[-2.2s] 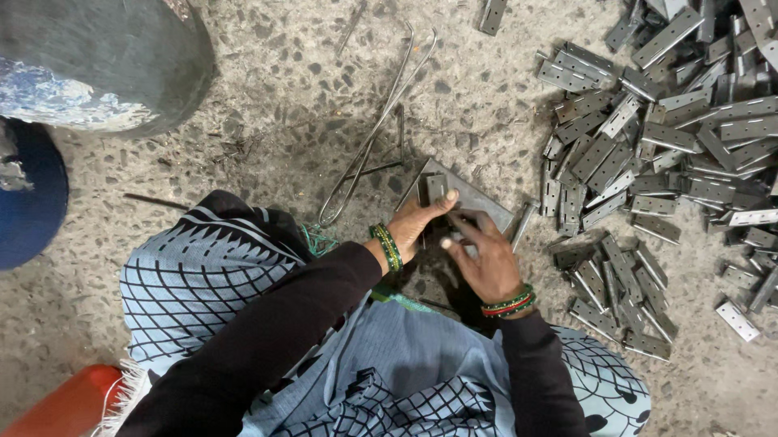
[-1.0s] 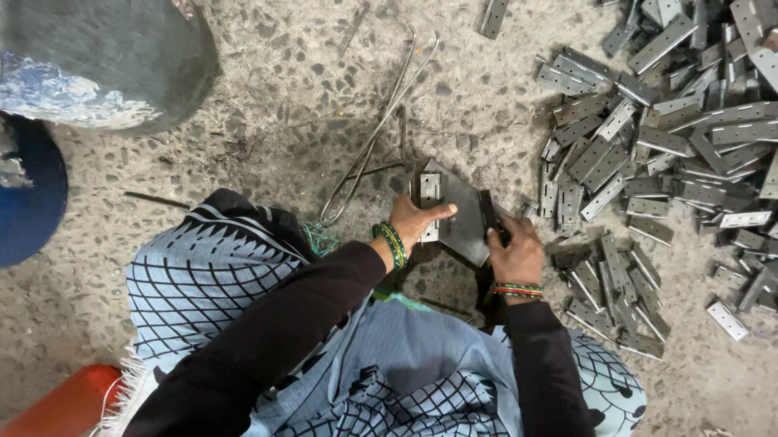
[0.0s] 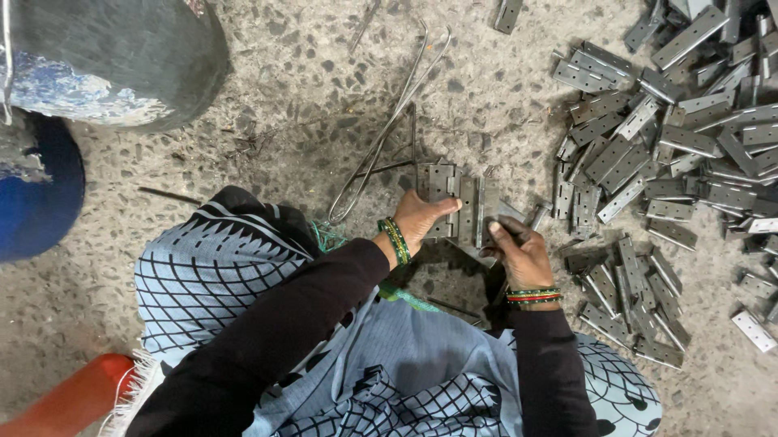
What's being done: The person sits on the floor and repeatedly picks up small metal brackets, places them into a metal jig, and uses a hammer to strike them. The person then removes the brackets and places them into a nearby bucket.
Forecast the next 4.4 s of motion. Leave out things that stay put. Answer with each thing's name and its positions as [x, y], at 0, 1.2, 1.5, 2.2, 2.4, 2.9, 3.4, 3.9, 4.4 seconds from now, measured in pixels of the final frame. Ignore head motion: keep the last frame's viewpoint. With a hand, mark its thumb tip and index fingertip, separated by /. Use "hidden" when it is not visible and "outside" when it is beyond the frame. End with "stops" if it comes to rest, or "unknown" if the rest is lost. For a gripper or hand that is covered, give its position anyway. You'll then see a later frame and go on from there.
steel hinge: hidden [638, 190] [508, 213] [485, 195] [448, 200] hidden hidden hidden hidden
steel hinge: [563, 193] [563, 193] [563, 193] [563, 193] [563, 193] [570, 198] [576, 220] [502, 221] [477, 218]
left hand: [460, 203]/[441, 203] [465, 201]/[456, 198] [466, 201]/[455, 199] [465, 200]/[462, 190] [458, 199]/[454, 192] [460, 200]/[457, 199] [462, 199]/[454, 205] [466, 201]/[448, 195] [462, 208]/[455, 201]
right hand: [496, 225]/[492, 217] [616, 222]/[631, 205] [515, 218]/[512, 227] [487, 224]/[497, 205] [477, 228]/[480, 210] [577, 221]/[600, 213] [570, 226]/[566, 207] [511, 218]/[502, 218] [492, 222]/[490, 215]

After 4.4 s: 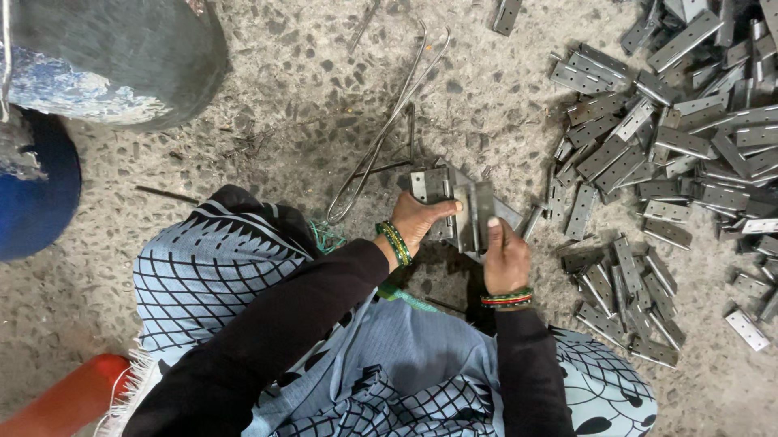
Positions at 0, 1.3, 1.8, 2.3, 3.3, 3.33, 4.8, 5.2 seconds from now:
steel hinge: [556, 194] [563, 199] [496, 211] [504, 215] [482, 221] [482, 220] hidden hidden
steel hinge: [580, 211] [580, 211] [580, 211] [580, 211] [580, 211] [580, 211] [564, 197] [503, 225]
right hand: [490, 222]/[488, 215] [562, 207]/[579, 204] [495, 237]/[515, 210] [506, 230]/[524, 215] [499, 232]/[492, 222] [502, 231]/[493, 223] [586, 214]/[569, 212] [529, 215]/[538, 218]

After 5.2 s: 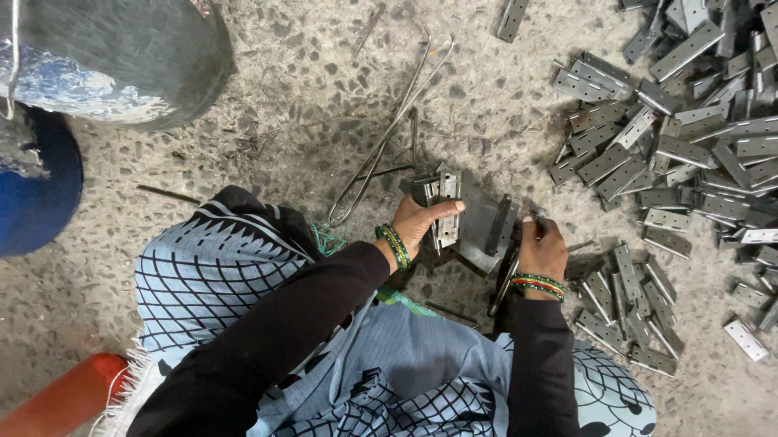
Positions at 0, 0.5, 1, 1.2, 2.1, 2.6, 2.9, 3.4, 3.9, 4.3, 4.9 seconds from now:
first bundle of steel hinges: [440, 208] [442, 208] [448, 209] [446, 203] [485, 219] [491, 216] stops
slim metal hammer: [508, 269] [508, 269] [508, 269] [508, 269] [530, 236] [561, 239] [544, 253] [492, 254] [600, 339] [568, 246] [501, 286]
steel hinge: [502, 227] [507, 226] [524, 213] [459, 220] hidden hidden hidden hidden hidden hidden hidden
left hand: [460, 207]/[454, 202] [459, 208]/[456, 204] [464, 209]/[458, 202] [464, 210]/[461, 198] [488, 243]/[500, 202] [490, 242]/[503, 202] [493, 242]/[501, 199] [494, 240]/[505, 199] [496, 241]/[508, 205] stops
right hand: [528, 217]/[536, 221] [492, 230]/[530, 229] [520, 217]/[528, 215] [455, 238]/[476, 209] [510, 249]/[537, 230] [568, 251]/[567, 245] [539, 267]/[566, 233] [508, 275]/[532, 242] [560, 299]/[613, 277] [572, 291]/[608, 258] [546, 279]/[572, 250]

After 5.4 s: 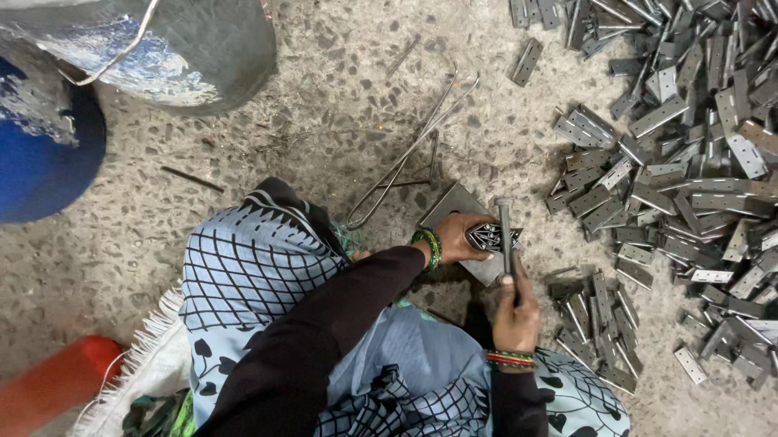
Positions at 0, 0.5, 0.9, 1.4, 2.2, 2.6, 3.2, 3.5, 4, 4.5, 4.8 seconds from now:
first bundle of steel hinges: [491, 238] [490, 228] [466, 117] hidden hidden hidden hidden hidden hidden hidden hidden
slim metal hammer: [506, 249] [526, 269] [506, 286] [533, 317] [605, 294] stops
second bundle of steel hinges: hidden hidden hidden hidden [467, 270] [475, 273] [474, 260] [468, 248] [483, 247] [465, 239] [473, 230]
steel hinge: hidden hidden hidden hidden hidden [593, 274] [520, 255] [500, 245] [487, 246] hidden hidden
left hand: [489, 262]/[499, 227] [490, 251]/[492, 225] [458, 121]/[462, 105] outside [469, 276]/[466, 262] [474, 281]/[470, 262] [477, 273]/[472, 254] [483, 257]/[465, 238] [492, 243]/[465, 251] [488, 237]/[489, 236] [490, 230]/[487, 226]
right hand: [506, 284]/[517, 264] [524, 286]/[538, 270] [506, 276]/[517, 270] [496, 276]/[508, 268] [603, 294]/[624, 293] [585, 276]/[599, 281] [531, 258]/[509, 259] [505, 252]/[500, 252] [497, 256]/[486, 258] [520, 264]/[518, 254] [630, 310]/[647, 297]

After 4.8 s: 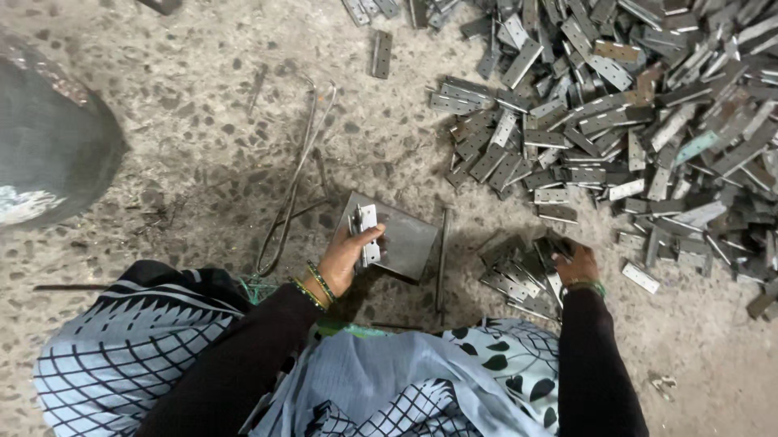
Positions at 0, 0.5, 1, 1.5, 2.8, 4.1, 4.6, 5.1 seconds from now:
steel hinge: [559, 246] [505, 208] [441, 221] [386, 238] hidden hidden hidden hidden
steel hinge: hidden hidden hidden hidden [522, 222] [384, 241] [374, 247] hidden
left hand: [379, 229]/[379, 225] [383, 234]/[383, 234] [382, 233]/[380, 239] [382, 235]/[374, 233] [378, 231]/[379, 229] [376, 241]/[369, 240] [375, 229]/[377, 228] [385, 232]/[381, 228]
right hand: [554, 250]/[564, 233] [510, 205]/[512, 208] [448, 234]/[431, 239] [400, 252]/[404, 245] [525, 220]/[521, 221] [390, 258]/[390, 254] [375, 274]/[383, 245] [527, 276]/[544, 251]

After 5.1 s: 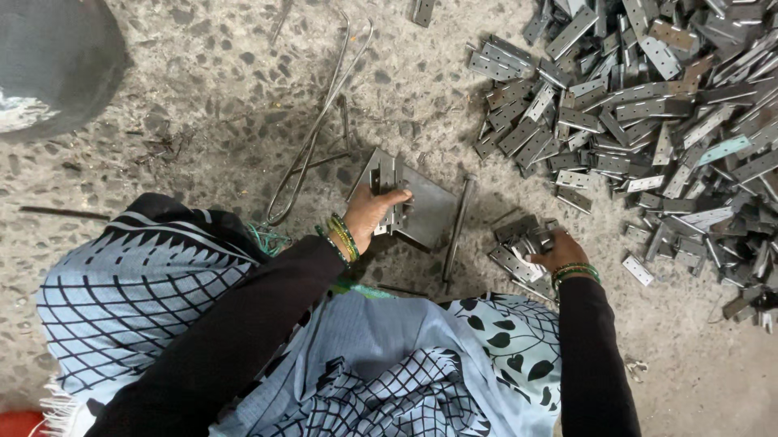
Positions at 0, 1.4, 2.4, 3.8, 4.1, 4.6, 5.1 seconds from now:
second bundle of steel hinges: [385, 194] [398, 200] [394, 197] [379, 196] [377, 200] [366, 180] [372, 173]
steel hinge: [541, 240] [425, 214] [397, 193] hidden hidden hidden hidden
steel hinge: hidden hidden hidden [440, 193] [401, 162] [410, 149] [498, 125]
left hand: [408, 196]/[403, 192] [419, 212]/[412, 210] [417, 198]/[412, 207] [407, 197]/[401, 196] [399, 191]/[392, 195] [381, 165]/[367, 176] [392, 168]/[370, 174]
right hand: [529, 261]/[549, 238] [413, 224]/[432, 199] [432, 231]/[432, 217] [473, 214]/[464, 221] [445, 201]/[453, 197] [408, 162]/[420, 141] [500, 158]/[500, 140]

